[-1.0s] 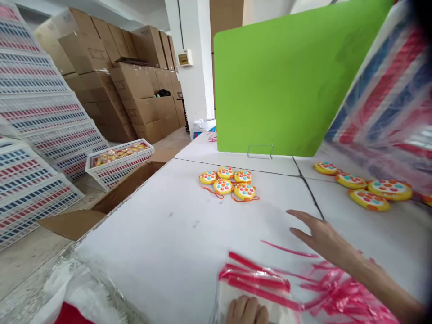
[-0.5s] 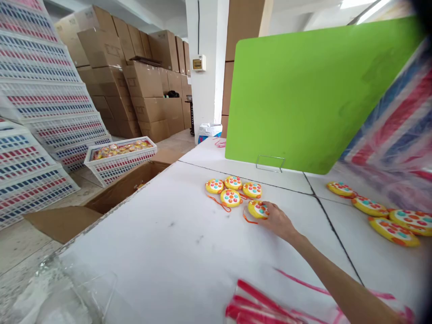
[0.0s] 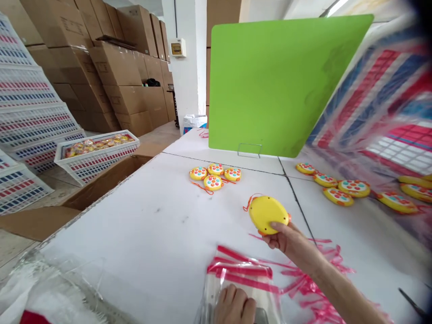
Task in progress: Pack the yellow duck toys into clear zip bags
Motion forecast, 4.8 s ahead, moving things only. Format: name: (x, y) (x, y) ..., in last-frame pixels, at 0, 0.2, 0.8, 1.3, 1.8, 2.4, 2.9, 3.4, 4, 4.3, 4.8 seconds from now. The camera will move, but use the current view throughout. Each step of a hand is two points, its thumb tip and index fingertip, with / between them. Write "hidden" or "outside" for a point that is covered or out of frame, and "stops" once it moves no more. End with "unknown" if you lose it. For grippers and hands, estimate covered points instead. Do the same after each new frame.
yellow duck toy with orange cord: (269, 215) (270, 239) (270, 285) (274, 283) outside (271, 308) (269, 311) outside outside outside outside
clear zip bag with black print: (243, 304) (243, 304) (243, 304) (243, 304) outside outside outside outside outside outside outside
left hand: (243, 297)/(249, 312) (250, 308)/(253, 315) (255, 263)/(249, 247) (244, 311)/(249, 310) (246, 314)/(255, 308) (245, 321)/(245, 321) (240, 298)/(231, 313) (238, 286)/(237, 303) (238, 302)/outside (241, 301)/(247, 323) (229, 287)/(232, 301)
right hand: (268, 222)/(263, 223) (273, 248)/(269, 238) (271, 292)/(265, 262) (286, 293)/(280, 265) outside/(298, 301) (288, 317)/(278, 276) (287, 311)/(274, 271) outside (250, 305)/(244, 319) (247, 297)/(243, 313) unknown

